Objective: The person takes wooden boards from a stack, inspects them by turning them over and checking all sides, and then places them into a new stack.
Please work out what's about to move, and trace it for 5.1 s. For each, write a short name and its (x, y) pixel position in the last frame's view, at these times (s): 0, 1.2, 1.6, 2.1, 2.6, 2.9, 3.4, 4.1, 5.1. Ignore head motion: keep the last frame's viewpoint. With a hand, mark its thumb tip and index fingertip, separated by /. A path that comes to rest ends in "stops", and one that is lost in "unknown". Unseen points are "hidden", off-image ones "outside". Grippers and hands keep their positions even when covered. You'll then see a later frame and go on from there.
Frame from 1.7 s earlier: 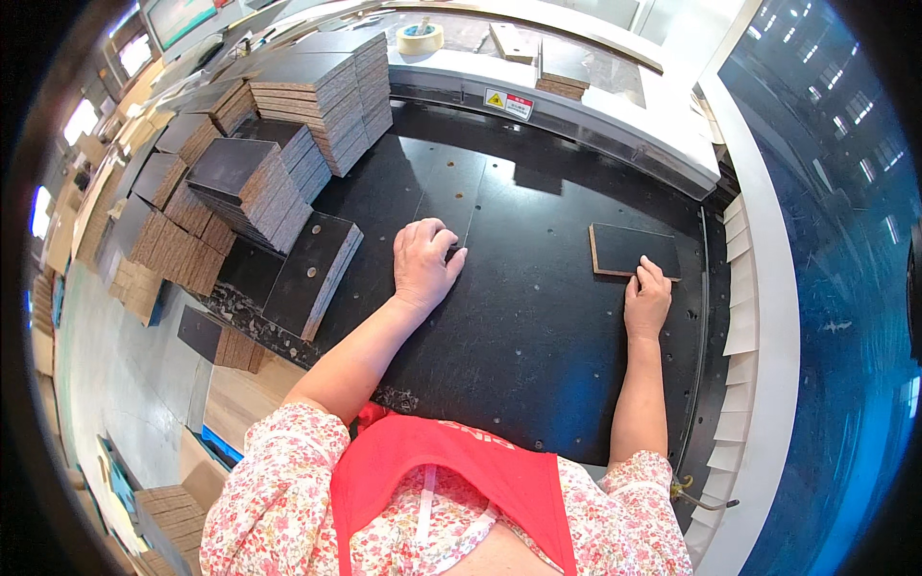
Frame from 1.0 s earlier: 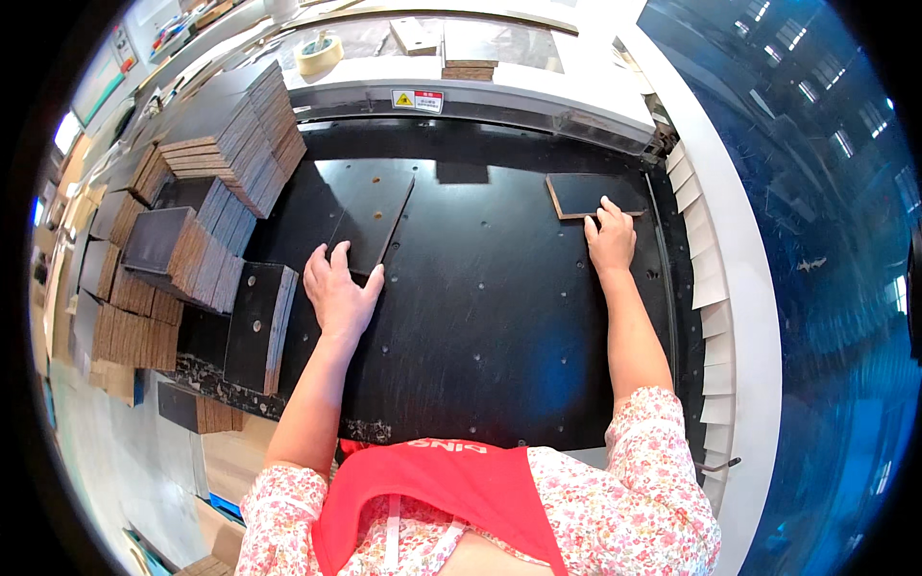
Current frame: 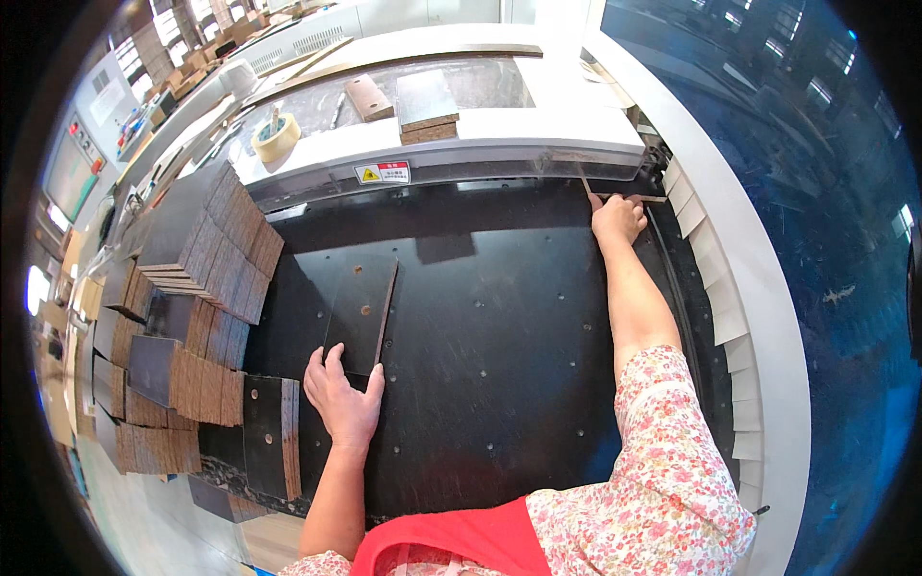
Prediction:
black laminated board: (622, 181) (617, 185) (617, 185) (617, 185) (619, 183) (618, 183) (619, 184) (646, 201) hidden
black board with two holes: (362, 312) (365, 311) (366, 311) (366, 312) (367, 311) (368, 312) (368, 310) (442, 317) (653, 191)
left hand: (373, 371)/(336, 346) (381, 372)/(341, 347) (384, 371)/(342, 348) (383, 371)/(340, 349) (384, 369)/(341, 348) (384, 370)/(342, 347) (383, 369)/(341, 347) (442, 370)/(403, 336) (443, 362)/(431, 341)
right hand: (592, 194)/(618, 200) (591, 192)/(617, 203) (592, 193)/(618, 203) (590, 192)/(615, 203) (591, 192)/(616, 202) (590, 192)/(617, 204) (589, 192)/(614, 202) (502, 314)/(505, 292) (646, 224)/(650, 200)

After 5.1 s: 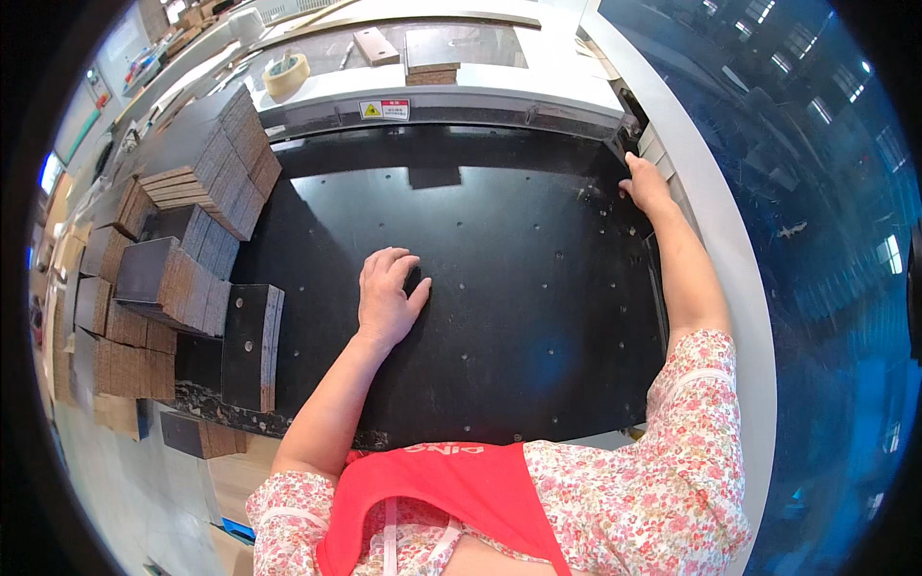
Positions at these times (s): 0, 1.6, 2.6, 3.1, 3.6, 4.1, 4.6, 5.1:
black board with two holes: (631, 156) (619, 158) (628, 147) (627, 148) (622, 145) (627, 139) (615, 166) (588, 180)
right hand: (622, 184)/(628, 163) (624, 177)/(618, 162) (635, 148)/(648, 134) (631, 157)/(637, 158) (625, 156)/(634, 158) (629, 150)/(631, 152) (623, 143)/(628, 136) (583, 161)/(586, 147)

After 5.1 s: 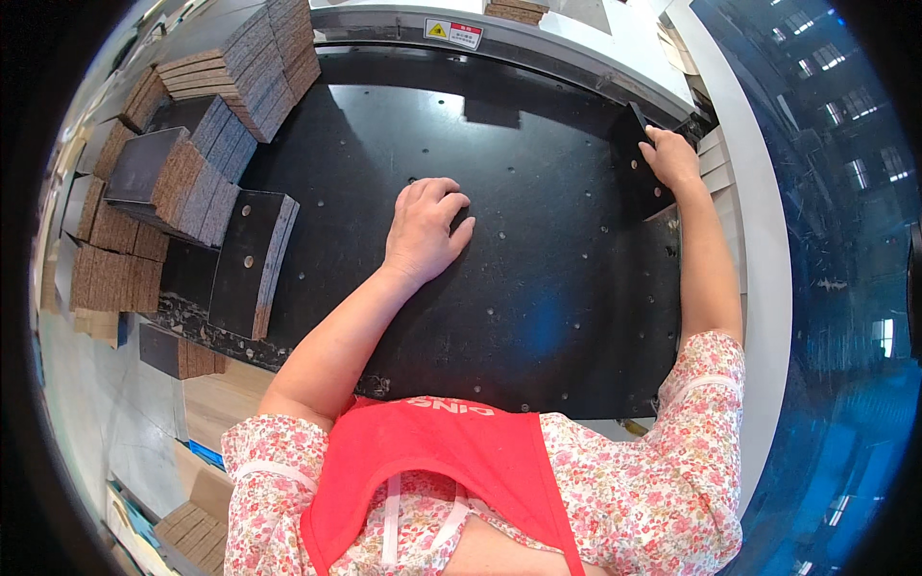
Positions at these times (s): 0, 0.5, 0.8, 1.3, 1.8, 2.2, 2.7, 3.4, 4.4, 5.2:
black board with two holes: (643, 163) (640, 160) (667, 124) (662, 142) (635, 148) (557, 172) (613, 176) (574, 150) (278, 229) (257, 243)
left hand: (467, 221)/(462, 204) (465, 221)/(461, 205) (467, 220)/(462, 203) (466, 218)/(462, 203) (468, 218)/(464, 203) (443, 281)/(440, 266) (415, 296)/(411, 283) (427, 298)/(420, 288) (403, 303)/(394, 292) (264, 293)/(221, 283)
right hand: (644, 143)/(649, 130) (641, 143)/(648, 129) (664, 140)/(680, 133) (658, 158)/(659, 166) (660, 160)/(650, 155) (592, 166)/(581, 147) (610, 169)/(615, 169) (584, 137)/(582, 113) (335, 182)/(336, 163) (293, 188)/(311, 163)

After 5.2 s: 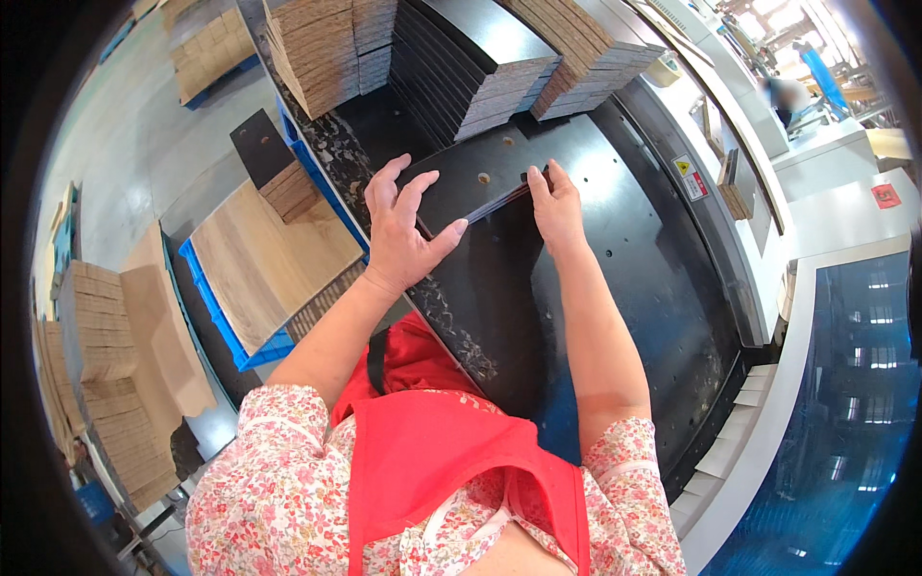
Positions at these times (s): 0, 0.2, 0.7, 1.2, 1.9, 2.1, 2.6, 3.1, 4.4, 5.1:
black board with two holes: (473, 176) (474, 176) (437, 223) (454, 257) (454, 256) (475, 248) (413, 242) (234, 131) (258, 122) (258, 127)
small stack of drilled black boards: (475, 194) (477, 196) (440, 247) (451, 236) (454, 237) (466, 234) (404, 223) (242, 146) (265, 135) (264, 139)
left hand: (455, 218)/(431, 173) (441, 194)/(423, 162) (381, 225)/(352, 196) (409, 285)/(351, 198) (408, 279)/(382, 190) (441, 274)/(422, 187) (384, 262)/(348, 205) (220, 132)/(232, 157) (244, 125)/(246, 151) (240, 125)/(227, 151)
right hand: (531, 170)/(545, 163) (531, 172)/(542, 168) (510, 228)/(514, 226) (511, 259)/(517, 226) (506, 261)/(526, 205) (506, 258)/(526, 202) (525, 263)/(549, 211) (527, 260)/(537, 217) (520, 271)/(518, 231) (520, 271)/(518, 231)

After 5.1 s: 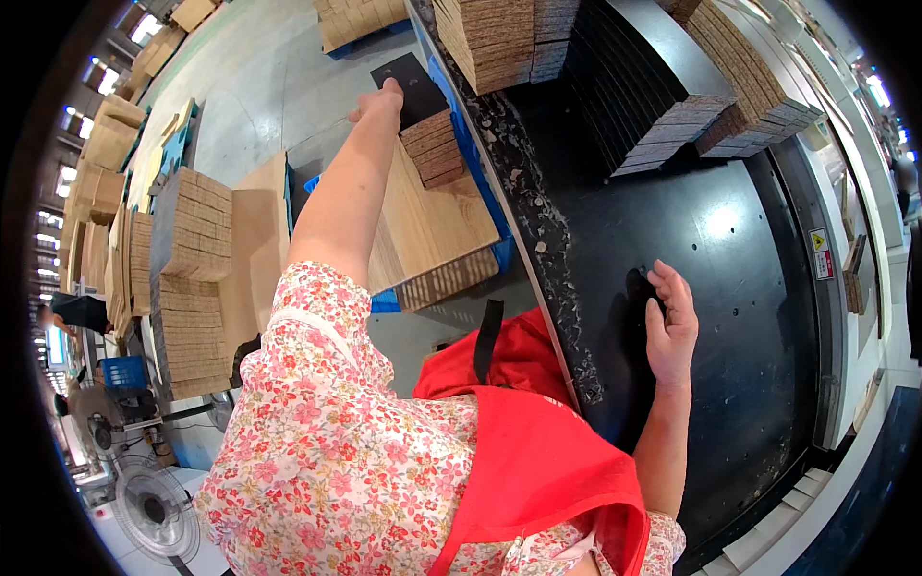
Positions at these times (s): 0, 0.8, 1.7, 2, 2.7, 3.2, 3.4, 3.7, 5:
plain black laminated board: (674, 48) (674, 48) (624, 44) (639, 59) (684, 347) (701, 357) (709, 360) (723, 377) (747, 397)
left hand: (393, 83)/(375, 105) (601, 111)/(552, 37) (598, 65)/(598, 55) (599, 91)/(613, 83) (676, 295)/(682, 306) (688, 307)/(697, 315) (706, 304)/(714, 316) (748, 322)/(748, 335) (756, 317)/(743, 341)
right hand: (651, 304)/(661, 265) (648, 300)/(657, 267) (644, 299)/(654, 268) (645, 298)/(652, 270) (672, 378)/(683, 373) (689, 384)/(697, 379) (699, 385)/(710, 381) (697, 392)/(716, 388) (739, 423)/(743, 411)

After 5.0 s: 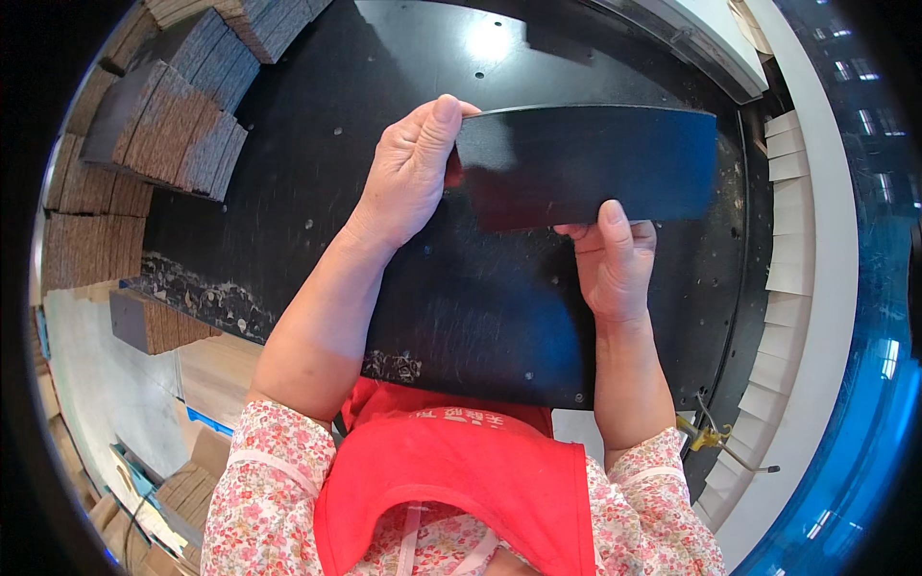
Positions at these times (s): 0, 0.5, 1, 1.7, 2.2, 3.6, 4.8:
black laminated board: hidden (611, 22) (611, 22) (611, 22) (611, 22) (539, 63) (452, 100)
plain black laminated board: (583, 166) (554, 168) (553, 167) (533, 161) (565, 150) (641, 167) (718, 99)
left hand: (449, 98)/(491, 128) (423, 85)/(464, 124) (434, 90)/(464, 126) (438, 93)/(456, 132) (528, 70)/(529, 108) (476, 98)/(479, 61) (382, 140)/(377, 92)
right hand: (609, 204)/(597, 185) (568, 207)/(551, 197) (566, 204)/(547, 204) (547, 217)/(544, 232) (592, 190)/(598, 175) (651, 209)/(657, 207) (709, 110)/(715, 116)

